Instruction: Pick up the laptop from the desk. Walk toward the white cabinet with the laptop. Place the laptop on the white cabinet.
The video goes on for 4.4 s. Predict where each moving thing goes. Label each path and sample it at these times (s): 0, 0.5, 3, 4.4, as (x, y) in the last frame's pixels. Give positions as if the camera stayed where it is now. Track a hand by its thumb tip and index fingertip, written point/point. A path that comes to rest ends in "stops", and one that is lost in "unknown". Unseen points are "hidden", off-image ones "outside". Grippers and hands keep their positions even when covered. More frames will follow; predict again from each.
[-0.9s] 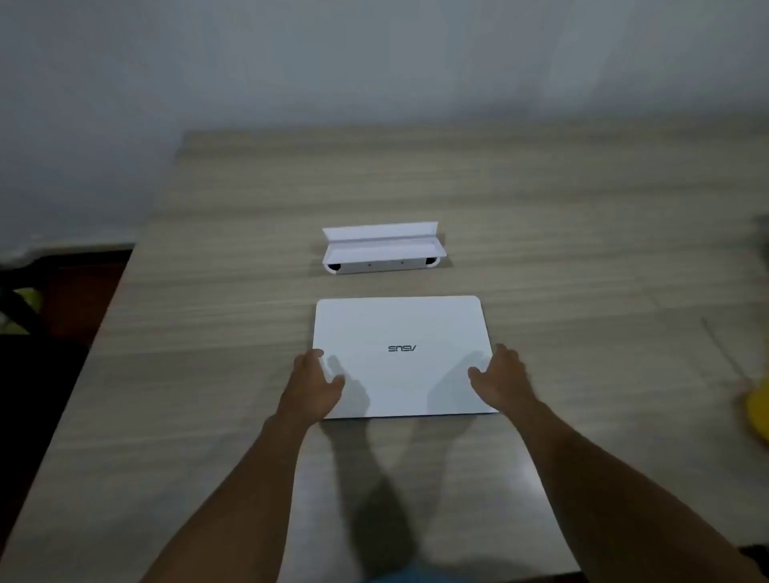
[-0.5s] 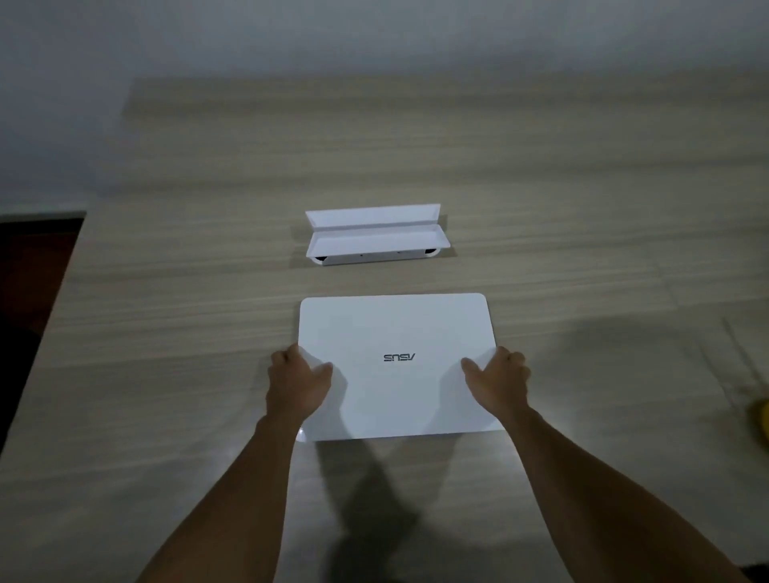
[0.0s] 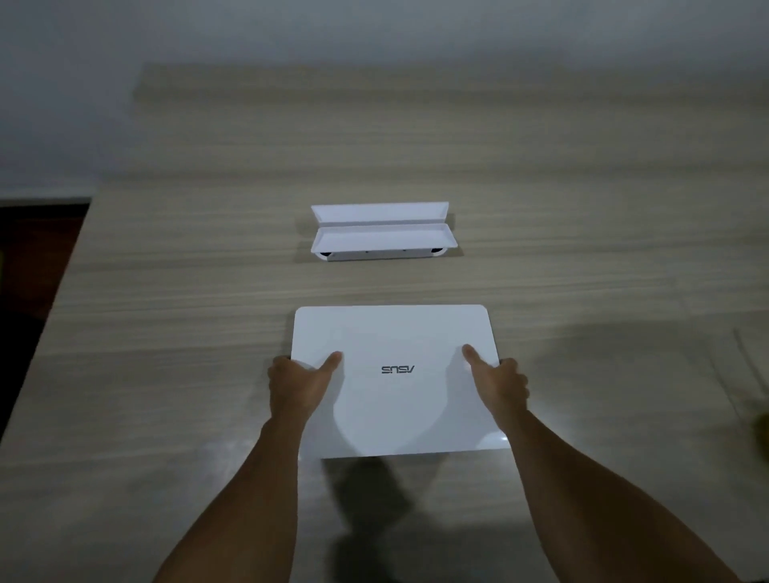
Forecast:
white ASUS laptop: (398, 375) (371, 489) hidden hidden
left hand: (340, 353)/(293, 362) (295, 487)/(239, 486) unknown
right hand: (465, 347)/(499, 368) (442, 446)/(459, 445) unknown

